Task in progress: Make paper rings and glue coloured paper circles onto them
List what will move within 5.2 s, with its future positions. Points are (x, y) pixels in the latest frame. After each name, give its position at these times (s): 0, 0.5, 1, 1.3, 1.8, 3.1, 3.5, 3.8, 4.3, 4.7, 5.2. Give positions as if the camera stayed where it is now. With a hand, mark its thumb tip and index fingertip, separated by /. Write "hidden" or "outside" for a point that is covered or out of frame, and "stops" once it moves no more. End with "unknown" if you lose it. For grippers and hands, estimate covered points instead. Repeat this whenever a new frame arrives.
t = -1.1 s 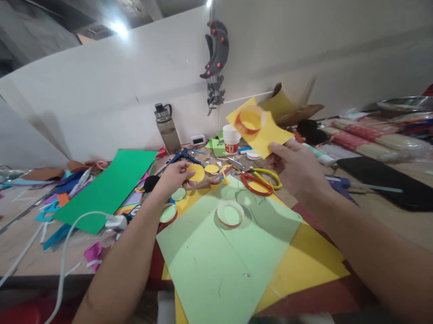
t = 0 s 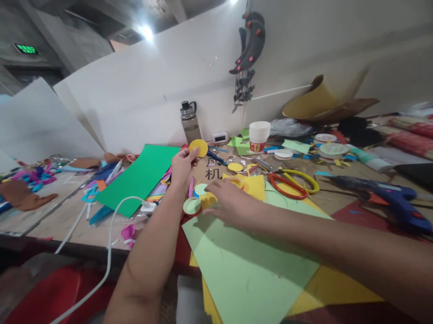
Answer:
yellow paper piece with glued ring: (245, 187) (245, 187) (245, 187) (245, 187) (245, 187) (245, 187) (245, 187) (245, 187) (235, 179) (264, 138) (253, 152)
yellow paper circle: (198, 148) (198, 144) (228, 159) (240, 167) (246, 175) (283, 127) (264, 149) (237, 165) (236, 166) (275, 132) (259, 148)
paper ring with green circle base: (192, 207) (196, 201) (220, 200) (220, 200) (221, 199) (206, 149) (205, 152) (207, 154) (208, 154) (207, 154) (192, 146)
left hand: (199, 146)/(196, 152) (199, 147)/(195, 148) (228, 163)/(219, 165) (230, 179)/(225, 181) (215, 211)/(221, 194) (213, 158)/(200, 144) (213, 159)/(199, 148) (215, 160)/(201, 149) (215, 160)/(202, 150) (215, 160)/(203, 150) (201, 150)/(186, 143)
right hand: (203, 210)/(205, 192) (198, 211)/(196, 192) (235, 167)/(234, 165) (244, 167)/(245, 166) (248, 172)/(248, 168) (289, 129)/(294, 120) (277, 148)/(260, 153) (254, 171)/(238, 175) (244, 179)/(242, 184) (278, 141)/(273, 146) (266, 154)/(262, 157)

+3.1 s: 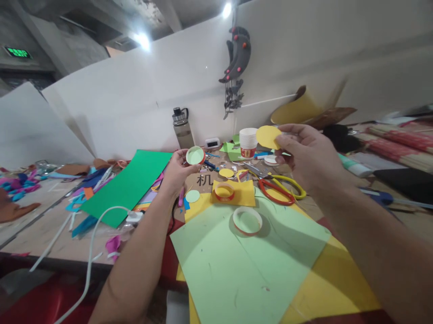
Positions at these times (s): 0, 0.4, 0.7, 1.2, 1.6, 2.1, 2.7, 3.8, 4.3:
yellow paper piece with glued ring: (233, 193) (233, 193) (233, 193) (225, 187) (252, 147) (242, 160) (241, 181) stops
yellow paper circle: (269, 137) (252, 157) (227, 173) (227, 173) (263, 141) (248, 156) (255, 149) (194, 155) (191, 152)
paper ring with green circle base: (196, 157) (195, 160) (197, 162) (198, 162) (198, 162) (182, 154) (208, 174) (206, 182) (206, 182)
light green paper offcut: (265, 240) (265, 240) (265, 240) (265, 240) (265, 240) (265, 240) (265, 240) (265, 240) (249, 245)
left hand: (202, 166)/(191, 151) (203, 166)/(190, 156) (205, 167)/(192, 157) (206, 168)/(193, 157) (206, 168)/(194, 157) (191, 158)/(176, 151) (214, 184)/(206, 170) (197, 156)/(193, 163) (194, 155)/(190, 160)
right hand: (274, 138)/(278, 130) (263, 156)/(248, 161) (244, 179)/(228, 183) (234, 187)/(232, 192) (265, 149)/(261, 154) (255, 162)/(251, 165) (260, 156)/(253, 157) (237, 180)/(237, 181) (231, 208)/(232, 211)

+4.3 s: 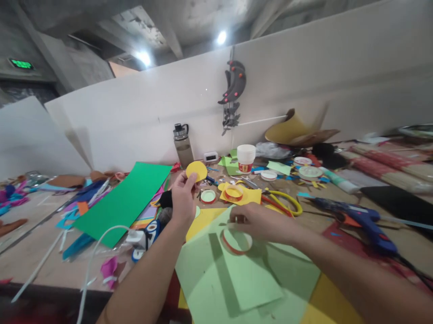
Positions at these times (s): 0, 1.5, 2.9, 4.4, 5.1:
yellow paper circle: (196, 171) (213, 199) (213, 210) hidden (220, 187)
small light green paper square: (279, 168) hidden (214, 177) (199, 171) (207, 176)
left hand: (198, 173)/(193, 177) (211, 197)/(210, 193) (208, 177)/(208, 177) (193, 172)/(194, 172) (206, 177)/(206, 179)

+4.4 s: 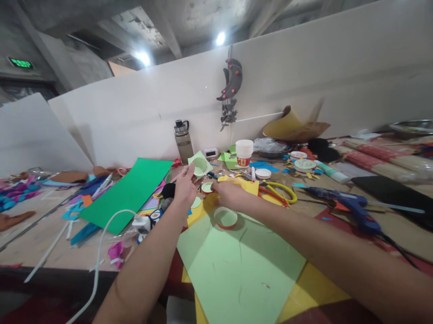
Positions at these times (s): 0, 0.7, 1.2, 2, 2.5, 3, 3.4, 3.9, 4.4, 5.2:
yellow paper circle: hidden (220, 176) (219, 173) (227, 180) (229, 180) (228, 177) (225, 174) (223, 175) (223, 175) (227, 177)
small light green paper square: (200, 165) (207, 169) (213, 170) hidden hidden hidden hidden hidden hidden hidden
left hand: (195, 163)/(195, 163) (207, 167)/(207, 170) (213, 169)/(216, 171) (232, 194)/(229, 167) (234, 191)/(231, 171) (234, 189)/(230, 172) (230, 184)/(227, 172) (230, 186)/(224, 172) (230, 186)/(224, 170) (231, 189)/(225, 170)
right hand: (217, 203)/(213, 193) (223, 174)/(225, 175) (222, 172)/(222, 172) (225, 176)/(235, 178) (225, 172)/(230, 178) (226, 172)/(228, 178) (223, 179)/(226, 180) (221, 179)/(225, 179) (222, 175)/(226, 179) (228, 178)/(231, 180)

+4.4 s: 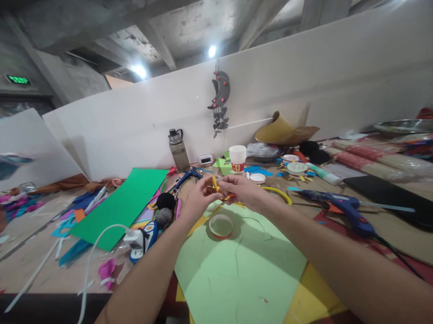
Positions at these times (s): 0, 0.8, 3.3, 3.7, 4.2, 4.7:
yellow paper circle: (215, 184) (219, 185) (208, 187) (206, 187) (211, 188) (214, 188)
blue hot glue gun: (343, 203) (343, 203) hidden (244, 177) (242, 184) (246, 182)
left hand: (224, 194)/(218, 177) (225, 197)/(219, 178) (217, 185)/(212, 183) (214, 185)/(210, 185) (220, 189)/(215, 185) (215, 185)/(215, 185)

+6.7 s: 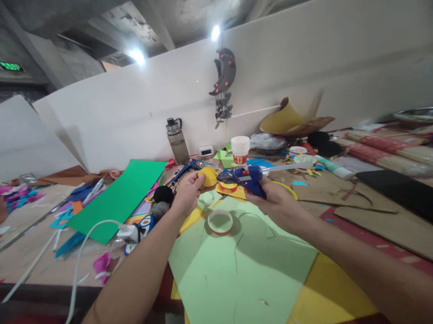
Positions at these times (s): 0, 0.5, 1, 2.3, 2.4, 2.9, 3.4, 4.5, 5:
blue hot glue gun: (252, 176) (254, 175) (255, 174) (256, 174) (257, 173) (254, 176) (255, 172) (256, 174) (337, 177)
right hand: (245, 191)/(240, 180) (247, 190)/(244, 181) (247, 188)/(245, 179) (248, 187)/(246, 180) (248, 187)/(246, 180) (245, 191)/(241, 182) (247, 189)/(256, 193) (248, 191)/(253, 191) (321, 186)/(335, 196)

